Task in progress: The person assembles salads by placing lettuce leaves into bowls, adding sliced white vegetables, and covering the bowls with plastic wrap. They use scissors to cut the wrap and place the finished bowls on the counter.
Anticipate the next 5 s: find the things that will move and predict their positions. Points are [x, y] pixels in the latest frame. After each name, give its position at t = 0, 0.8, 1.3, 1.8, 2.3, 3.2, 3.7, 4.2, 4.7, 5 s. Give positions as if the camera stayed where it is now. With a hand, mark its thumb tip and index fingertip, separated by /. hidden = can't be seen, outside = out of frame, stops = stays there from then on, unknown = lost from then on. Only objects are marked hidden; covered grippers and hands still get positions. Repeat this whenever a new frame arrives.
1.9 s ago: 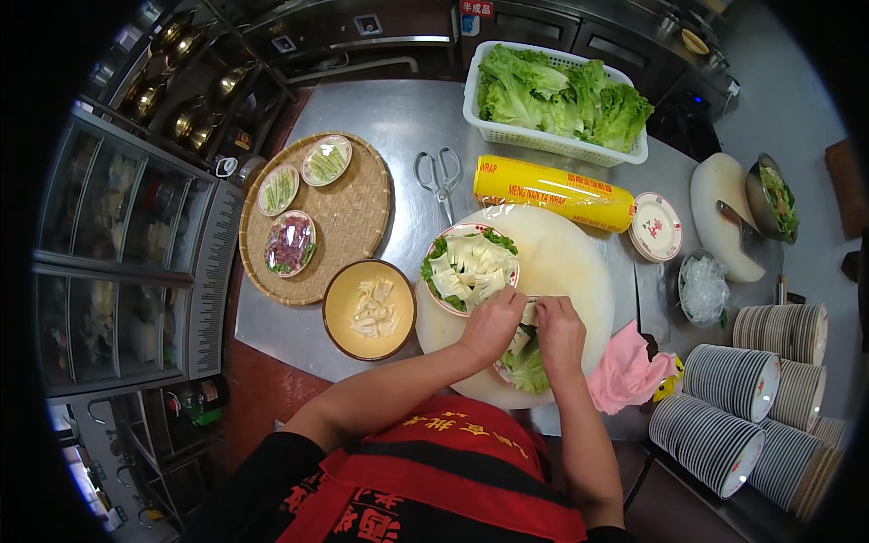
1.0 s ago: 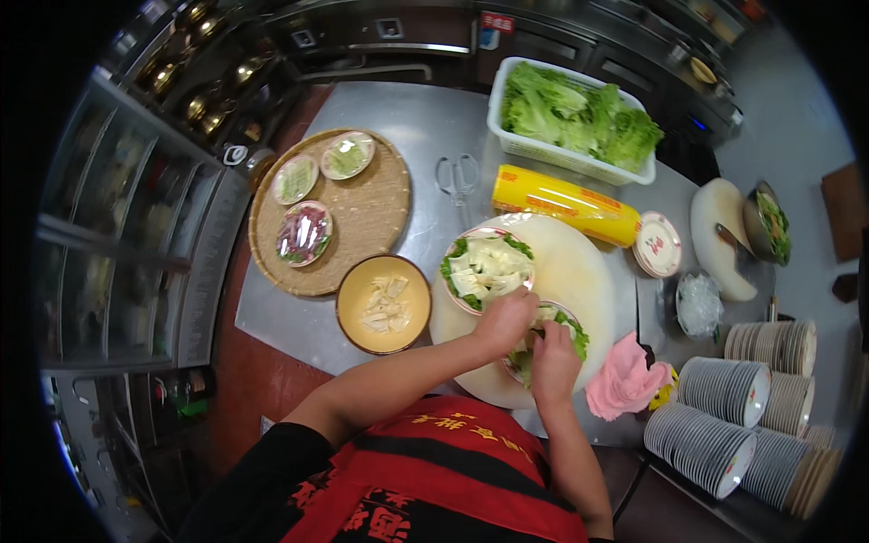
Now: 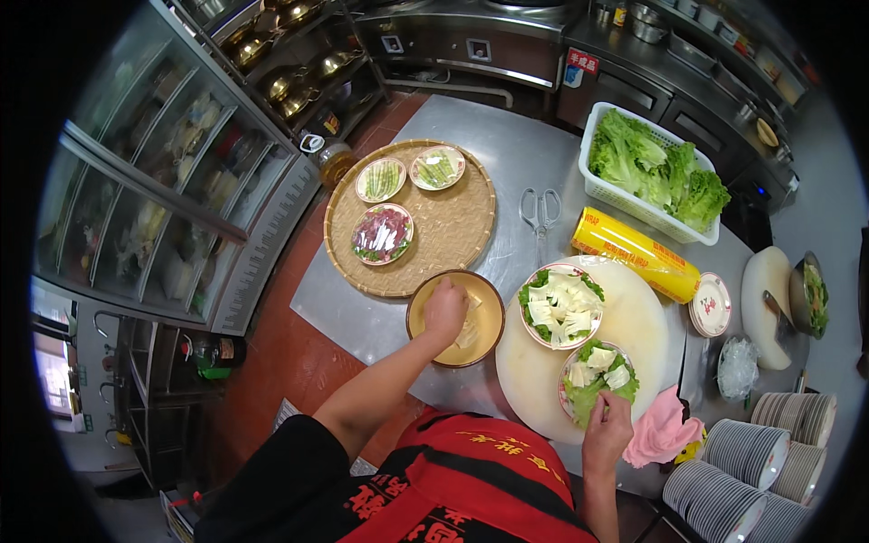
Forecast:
white vegetable slices: [458, 307] [557, 384] [590, 390] [584, 394] [591, 385] [587, 379] [587, 379] hidden hidden hidden
white vegetable slices: hidden hidden hidden hidden hidden [464, 330] [487, 327] [545, 390] [591, 406] [598, 392]
left hand: [468, 302]/[462, 298] [556, 371]/[558, 373] [578, 393]/[582, 383] [577, 399]/[585, 388] [585, 381]/[568, 385] [453, 344]/[454, 337] [473, 330]/[476, 331] [539, 380]/[548, 381] [592, 395]/[595, 387] [601, 378]/[603, 370]
right hand: [601, 401]/[604, 394] [556, 400]/[564, 384] [593, 402]/[606, 387] [596, 402]/[594, 397] [595, 390]/[601, 401] [606, 408]/[606, 405] [590, 413]/[591, 409] [563, 383]/[560, 366] [603, 407]/[601, 408] [610, 397]/[609, 399]

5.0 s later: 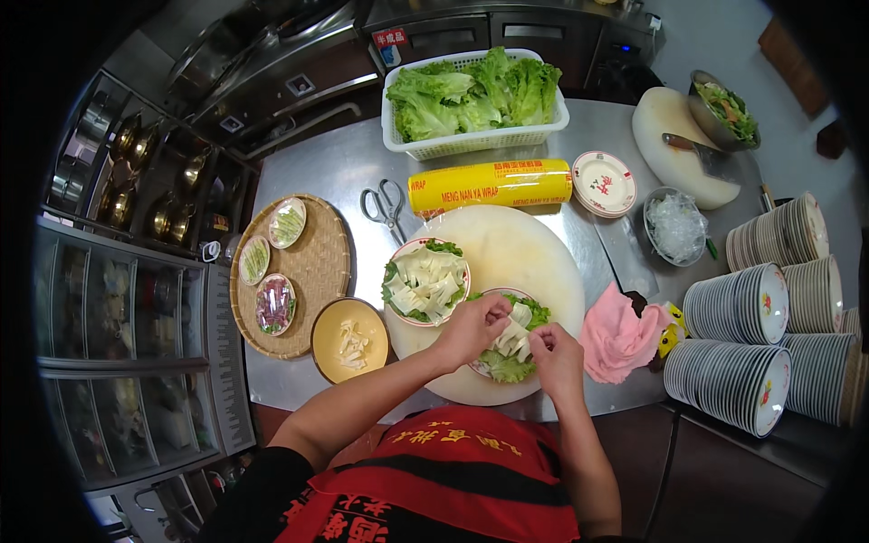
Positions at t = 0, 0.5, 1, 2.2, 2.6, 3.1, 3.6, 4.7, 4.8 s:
left hand: [509, 325]/[508, 315] [509, 344]/[507, 336] [500, 330]/[494, 322] [502, 317]/[502, 307] [508, 319]/[508, 308] [362, 314]/[360, 305] [350, 361]/[347, 357] [361, 354]/[360, 351] [368, 352]/[368, 348]
right hand: [532, 337]/[535, 338] [536, 337]/[542, 336] [536, 320]/[544, 315] [520, 302]/[522, 299] [525, 307]/[524, 301] [547, 310]/[545, 300] [377, 355]/[375, 344] [366, 349]/[370, 349] [372, 351]/[378, 350]

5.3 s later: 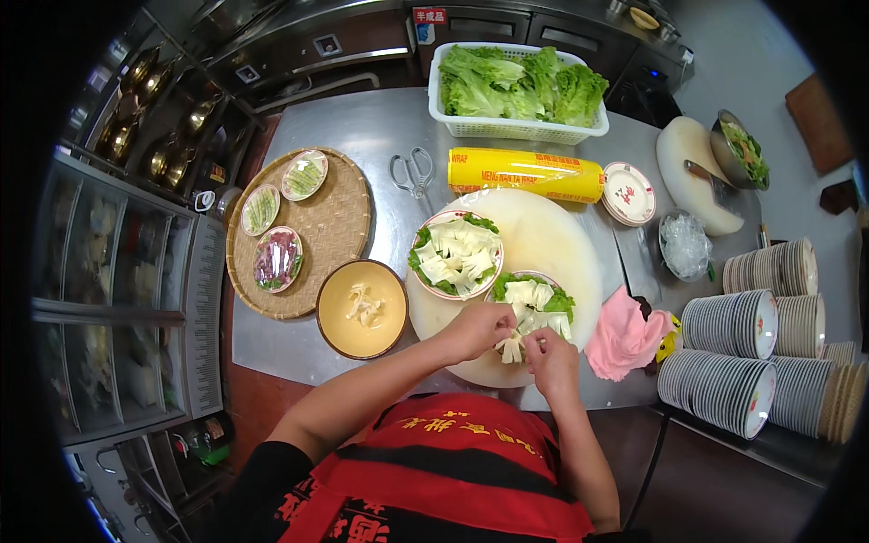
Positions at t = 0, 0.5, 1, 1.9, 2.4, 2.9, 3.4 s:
white vegetable slices: [512, 345] [512, 337] [509, 333] [509, 331] [510, 325] hidden hidden
white vegetable slices: hidden hidden hidden hidden [371, 298] [431, 314] [540, 335]
left hand: [509, 335]/[506, 328] [506, 330]/[503, 323] [502, 338]/[496, 331] [492, 343]/[482, 342] [375, 311]/[369, 311] [427, 322]/[423, 327] [521, 337]/[518, 331]
right hand: [525, 340]/[531, 342] [524, 336]/[534, 338] [520, 339]/[525, 337] [523, 333]/[526, 328] [527, 345]/[530, 339] [476, 344]/[483, 324] [552, 343]/[551, 343]

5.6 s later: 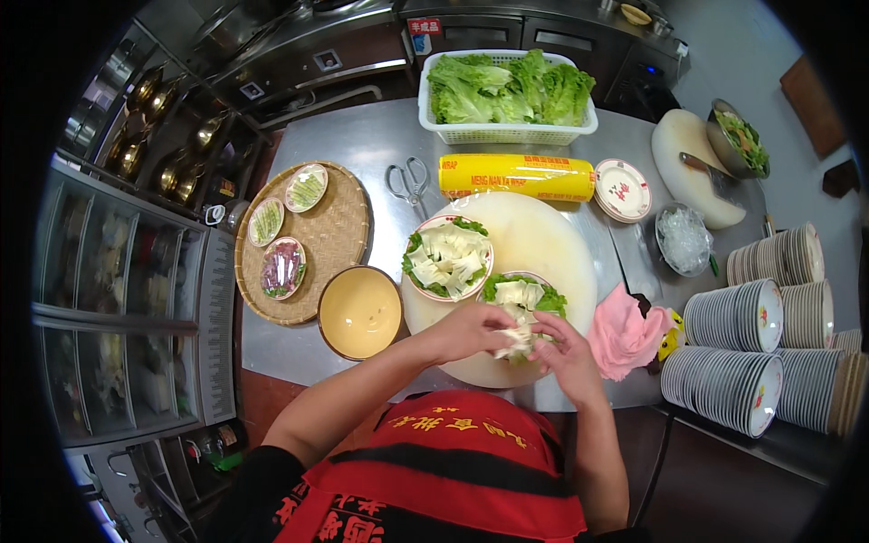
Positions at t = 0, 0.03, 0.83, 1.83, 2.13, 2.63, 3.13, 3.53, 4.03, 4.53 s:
white vegetable slices: [517, 335] [526, 338] [533, 334] [539, 314] [533, 313] [534, 304] [533, 303] [539, 308] [540, 309] [527, 308]
left hand: [511, 342]/[514, 333] [519, 341]/[522, 332] [531, 345]/[536, 324] [536, 298]/[540, 291] [531, 303]/[534, 291] [515, 315]/[521, 307] [509, 320]/[519, 311] [526, 306]/[529, 301] [526, 299]/[524, 299] [472, 292]/[469, 285]
right hand: [535, 345]/[536, 315] [539, 344]/[539, 319] [547, 336]/[550, 326] [559, 333]/[567, 322] [546, 313]/[551, 301] [546, 309]/[552, 299] [546, 309]/[550, 303] [557, 303]/[559, 306] [559, 298]/[559, 307] [547, 311]/[546, 300]

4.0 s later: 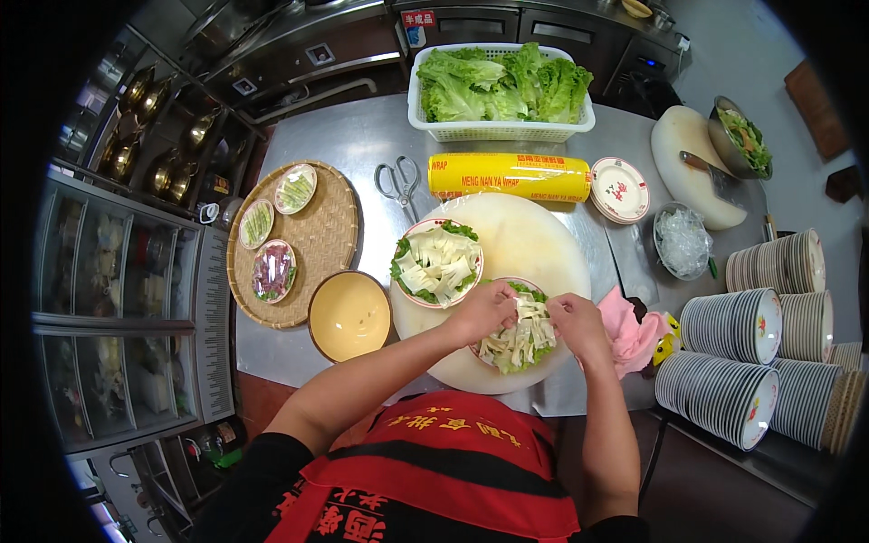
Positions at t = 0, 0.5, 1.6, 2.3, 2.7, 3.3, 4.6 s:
yellow bowl with brown rim: [350, 316] [350, 316] [336, 342] [282, 387] [271, 380] [215, 305] [222, 255]
pink cloth: [631, 334] [631, 334] [631, 334] [624, 332] [662, 269] [382, 198] [295, 373]
left hand: [516, 304]/[515, 304] [461, 297]/[458, 290] [322, 374]/[323, 361] [289, 425]/[285, 416] [278, 415]/[274, 407] [231, 330]/[230, 322] [233, 281]/[237, 273]
right hand: [550, 303]/[550, 311] [537, 316]/[537, 305] [575, 339]/[579, 330] [643, 331]/[654, 315] [676, 281]/[702, 245] [399, 185]/[402, 165] [295, 392]/[286, 376]

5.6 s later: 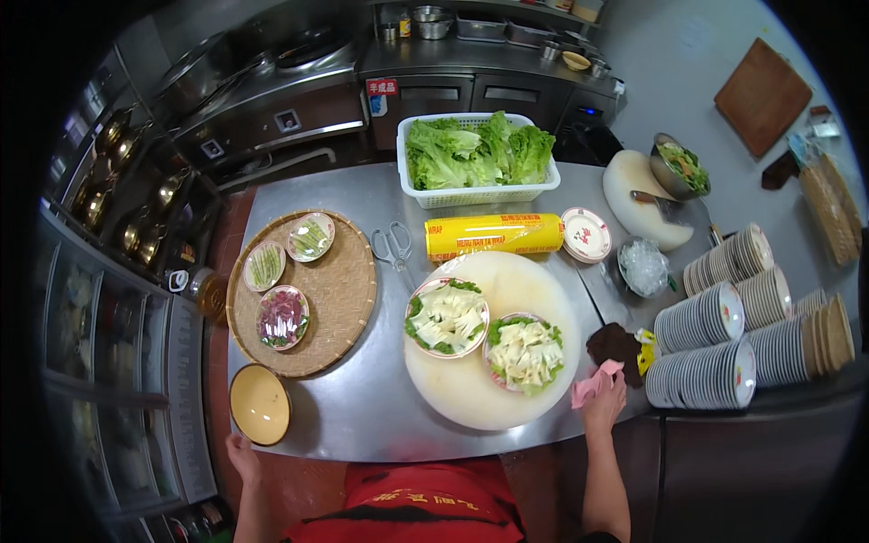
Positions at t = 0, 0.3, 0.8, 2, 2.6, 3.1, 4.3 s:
bowl of lettuce and white slices: [447, 316] [447, 316] [448, 316] [459, 377] stops
bowl of lettuce and white slices: [524, 353] [524, 353] [531, 339] [508, 295] [508, 295] [508, 295] [502, 288]
yellow roll of plastic wrap: [494, 235] [494, 235] [494, 235] [489, 239] [493, 239] [506, 237] [510, 243]
left hand: [250, 432]/[247, 424] [369, 400]/[366, 392] [416, 351]/[412, 346] [438, 263]/[436, 270] [442, 234]/[444, 239] [434, 222]/[437, 231] [464, 280]/[468, 284]
right hand: [594, 391]/[605, 372] [561, 363]/[555, 359] [557, 339]/[550, 341] [535, 239]/[537, 233] [530, 235]/[529, 232] [565, 269]/[565, 271] [526, 320]/[529, 312]

